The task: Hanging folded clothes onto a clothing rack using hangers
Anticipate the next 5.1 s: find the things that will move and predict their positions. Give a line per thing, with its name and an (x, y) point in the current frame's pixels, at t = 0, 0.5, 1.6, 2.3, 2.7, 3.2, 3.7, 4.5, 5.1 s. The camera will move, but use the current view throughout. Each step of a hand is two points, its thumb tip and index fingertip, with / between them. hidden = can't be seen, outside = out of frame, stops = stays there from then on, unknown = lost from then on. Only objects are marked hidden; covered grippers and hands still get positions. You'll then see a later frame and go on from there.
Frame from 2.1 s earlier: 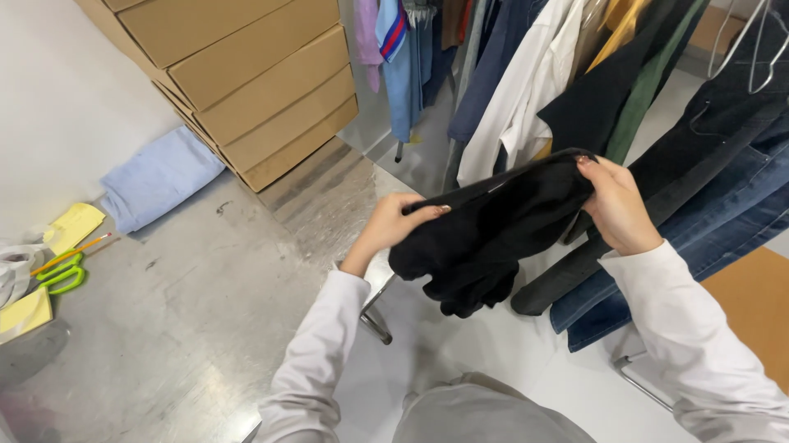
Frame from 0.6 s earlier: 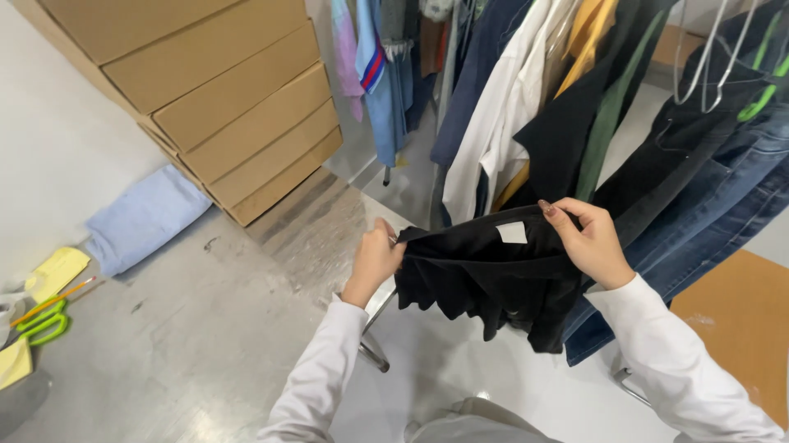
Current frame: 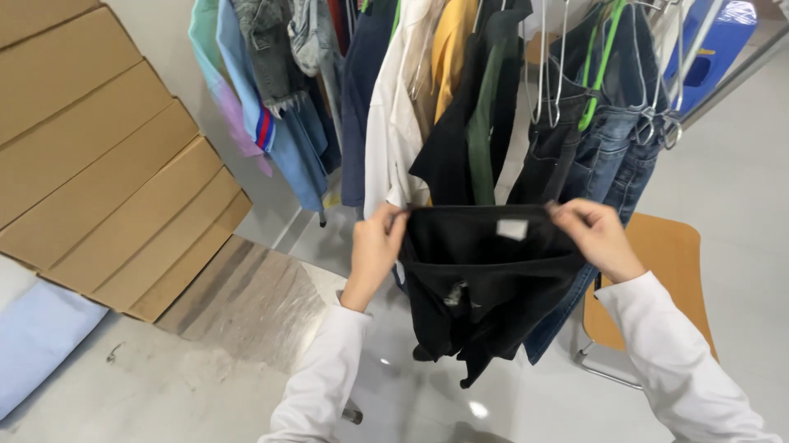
black T-shirt with chest logo: (481, 289) (429, 254) (421, 272) (288, 404) outside outside (303, 384) (355, 259) (394, 267)
white wire hanger: (541, 62) (541, 62) (550, 108) (377, 288) (316, 314) (305, 292) (415, 232) (428, 233) (496, 225)
left hand: (404, 215)/(402, 217) (410, 166)/(412, 168) (383, 204)/(384, 205) (127, 379)/(135, 374) outside/(81, 434) (117, 421)/(114, 413) (219, 283)/(221, 275) (404, 218)/(401, 205) (346, 197)/(334, 194)
right hand: (551, 208)/(549, 214) (530, 127)/(530, 96) (555, 187)/(537, 167) (474, 266)/(448, 292) (396, 277)/(376, 301) (380, 279)/(360, 301) (497, 245)/(463, 252) (494, 284)/(468, 264) (601, 232)/(547, 274)

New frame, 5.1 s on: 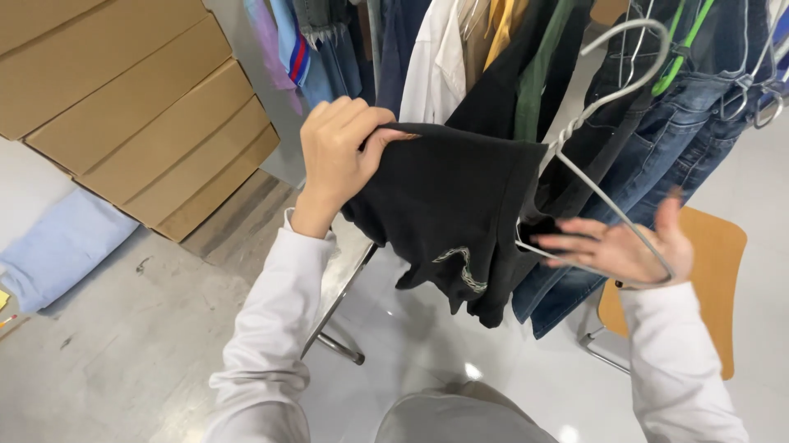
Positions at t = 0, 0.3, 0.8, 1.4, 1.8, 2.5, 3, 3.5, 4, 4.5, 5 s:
black T-shirt with chest logo: (444, 209) (428, 219) (425, 246) (438, 243) (455, 254) (485, 281) (472, 254) (511, 302) (601, 353) (546, 263) (525, 149)
white wire hanger: (549, 185) (527, 169) (443, 171) (461, 193) (519, 200) (510, 208) (476, 177) (533, 251) (585, 223) (569, 153) (615, 42)
left hand: (405, 129)/(392, 124) (391, 133)/(377, 133) (333, 184)/(329, 189) (346, 188)/(342, 191) (357, 182)/(362, 189) (413, 193)/(391, 200) (388, 168)/(368, 180) (465, 219)/(464, 224) (549, 152)/(553, 132) (552, 114)/(552, 76) (492, 112)/(480, 117)
right hand: (677, 200)/(610, 236) (501, 236)/(509, 239) (537, 253)/(535, 255) (550, 205)/(549, 207) (565, 204)/(565, 203) (601, 243)/(608, 243) outside (610, 317)/(581, 296) (610, 307)/(593, 269) (555, 212)/(549, 178) (566, 120)/(581, 77)

